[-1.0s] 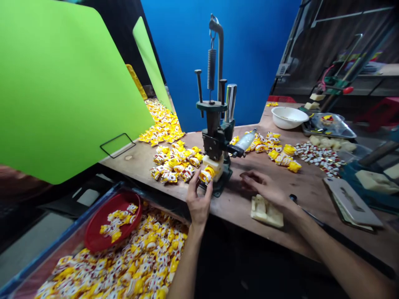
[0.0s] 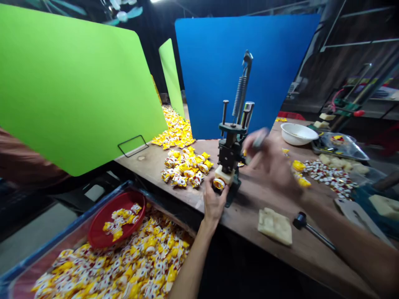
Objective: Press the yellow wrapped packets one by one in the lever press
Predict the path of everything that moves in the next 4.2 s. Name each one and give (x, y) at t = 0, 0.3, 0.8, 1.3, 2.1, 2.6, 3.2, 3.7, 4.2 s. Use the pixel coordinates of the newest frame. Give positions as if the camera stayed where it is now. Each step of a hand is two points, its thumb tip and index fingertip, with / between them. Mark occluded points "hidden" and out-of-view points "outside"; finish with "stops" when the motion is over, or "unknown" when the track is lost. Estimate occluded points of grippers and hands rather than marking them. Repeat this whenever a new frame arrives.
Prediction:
yellow wrapped packet: (219, 184) (206, 183) hidden hidden hidden hidden hidden hidden hidden
bunch of yellow packets: (184, 172) (184, 172) (181, 174) (183, 173) (139, 262) (130, 274) hidden hidden hidden
bunch of yellow packets: hidden hidden hidden hidden (195, 162) (195, 162) (189, 158) (186, 164) (181, 164)
left hand: (227, 183)/(216, 173) (209, 183)/(202, 179) (178, 183)/(171, 165) unknown
right hand: (254, 159)/(243, 158) (274, 154)/(267, 160) (187, 184)/(189, 165) (188, 187)/(190, 165) (147, 280)/(147, 243) (139, 284)/(139, 256) (190, 172)/(198, 155) (189, 175)/(191, 162) unknown

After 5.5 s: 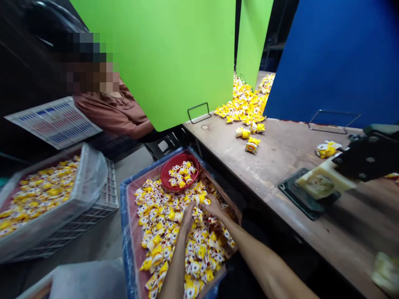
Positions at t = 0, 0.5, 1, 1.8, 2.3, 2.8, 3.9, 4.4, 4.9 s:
small bunch of yellow packets: (251, 136) (251, 136) (246, 137) (223, 236) hidden hidden hidden hidden hidden
yellow wrapped packet: hidden hidden hidden hidden hidden hidden (307, 177) (311, 184) (316, 193)
right hand: (200, 205)/(203, 199) (226, 163)/(223, 154) (249, 126)/(253, 127) (217, 220)/(219, 215) outside/(318, 273) outside outside (342, 287)/(347, 262) outside

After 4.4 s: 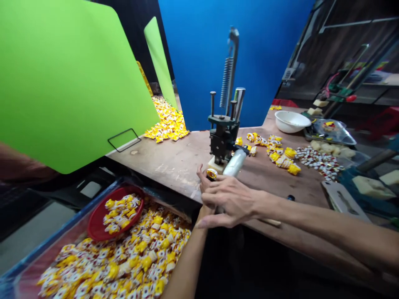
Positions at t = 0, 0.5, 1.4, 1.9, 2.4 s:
press lever with white sleeve: (235, 164) (249, 145) (249, 145) (249, 145) (251, 138)
yellow wrapped packet: (214, 178) (216, 183) (179, 162) stops
yellow wrapped packet: hidden hidden (288, 170) (210, 173) (212, 173)
right hand: (197, 236)/(209, 220) (255, 159)/(251, 159) (280, 167)/(283, 166) (235, 178)/(235, 177) (280, 97)/(262, 113)

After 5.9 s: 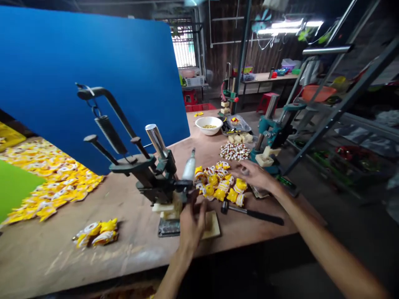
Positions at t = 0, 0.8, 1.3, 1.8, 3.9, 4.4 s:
press lever with white sleeve: (189, 169) (189, 169) (181, 171) (168, 218) (179, 214) (195, 170)
yellow wrapped packet: hidden (163, 221) (168, 222) (166, 228) (104, 238) (104, 238)
yellow wrapped packet: hidden hidden hidden hidden (172, 220) (161, 231)
left hand: (205, 199)/(201, 190) (172, 227)/(163, 222) (184, 216)/(155, 215) (177, 224)/(168, 219) (180, 217)/(162, 214) (167, 230)/(155, 229)
right hand: (231, 174)/(231, 170) (201, 204)/(203, 202) (187, 114)/(180, 138) (144, 211)/(152, 216) outside/(169, 289) (202, 175)/(203, 177)

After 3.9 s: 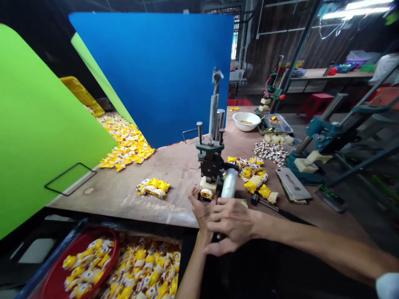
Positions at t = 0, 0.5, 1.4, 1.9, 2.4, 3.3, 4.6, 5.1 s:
press lever with white sleeve: (229, 184) (236, 155) (236, 155) (237, 155) (217, 199) (236, 155) (220, 180) (236, 156)
yellow wrapped packet: (207, 194) (202, 198) (170, 195) stops
yellow wrapped packet: hidden hidden (203, 195) (204, 193) (201, 198) (176, 191) (176, 191) hidden
yellow wrapped packet: hidden hidden hidden hidden hidden (226, 198) hidden (171, 195)
left hand: (213, 193)/(198, 187) (205, 199)/(195, 195) (211, 201)/(198, 192) (214, 192)/(206, 190) (211, 190)/(203, 187) (228, 214)/(211, 194) unknown
right hand: (204, 236)/(217, 235) (238, 162)/(236, 165) (227, 182)/(227, 186) (254, 117)/(241, 130) (213, 199)/(215, 191) (228, 190)/(226, 192) (204, 227)/(209, 221) unknown

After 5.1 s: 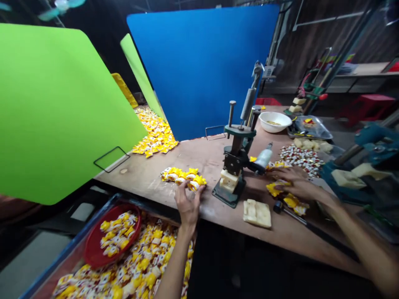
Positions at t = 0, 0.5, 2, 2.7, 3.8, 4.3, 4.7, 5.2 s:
yellow wrapped packet: hidden (256, 193) (223, 186) (177, 182) (181, 185) (181, 185) hidden hidden
yellow wrapped packet: hidden hidden hidden hidden (224, 186) (206, 188) (188, 191) (198, 184)
left hand: (203, 186)/(192, 181) (219, 197)/(204, 181) (230, 187)/(219, 180) (182, 184)/(169, 181) (235, 190)/(215, 175) unknown

